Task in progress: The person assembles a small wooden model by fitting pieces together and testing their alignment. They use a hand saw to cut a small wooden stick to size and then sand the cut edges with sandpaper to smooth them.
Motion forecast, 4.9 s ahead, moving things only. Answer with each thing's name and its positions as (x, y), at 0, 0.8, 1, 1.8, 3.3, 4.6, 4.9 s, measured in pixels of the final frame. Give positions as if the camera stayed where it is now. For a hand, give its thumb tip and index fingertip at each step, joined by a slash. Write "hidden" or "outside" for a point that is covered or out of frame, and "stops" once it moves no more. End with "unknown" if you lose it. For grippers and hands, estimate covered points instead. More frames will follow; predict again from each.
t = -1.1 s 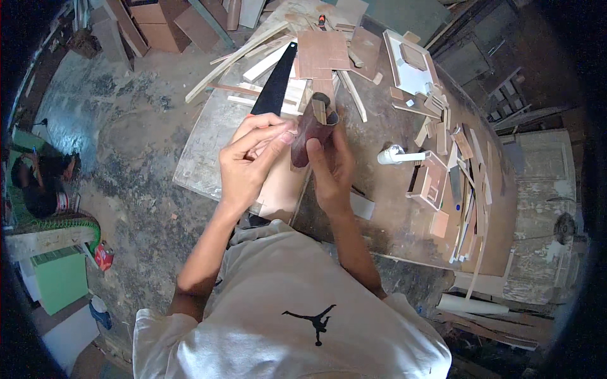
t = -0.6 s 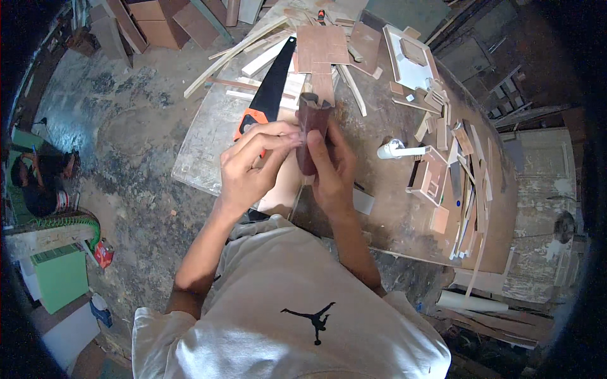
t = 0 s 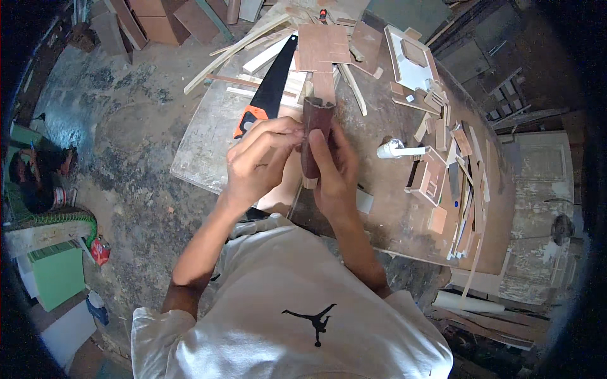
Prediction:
wooden block wrapped in reddish-brown sandpaper: (316, 138) (322, 132) (325, 118) (327, 118) (333, 133) (338, 144) (333, 128)
tiny pale wood piece: (303, 136) (311, 133) (312, 134) (315, 139) (318, 148) (321, 136) (316, 137)
left hand: (292, 143)/(294, 137) (299, 146)/(304, 137) (298, 145)/(304, 138) (302, 150)/(307, 139) (309, 156)/(309, 147) (310, 144)/(311, 129) (310, 143)/(311, 131)
right hand: (316, 129)/(312, 113) (329, 118)/(318, 109) (327, 113)/(316, 105) (331, 110)/(319, 103) (335, 120)/(329, 107) (345, 129)/(340, 117) (330, 120)/(335, 107)

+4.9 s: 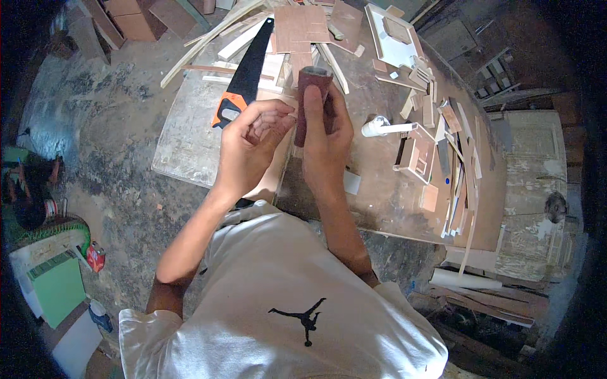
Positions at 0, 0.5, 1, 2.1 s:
wooden block wrapped in reddish-brown sandpaper: (311, 106) (313, 94) (315, 112) (328, 106)
tiny pale wood piece: (293, 117) (293, 118) (297, 114) (299, 132)
left hand: (288, 124)/(287, 111) (289, 124)/(287, 111) (289, 124)/(288, 106) (292, 143)/(294, 127)
right hand: (306, 97)/(313, 84) (302, 88)/(315, 74) (319, 99)/(320, 90) (339, 93)/(337, 83)

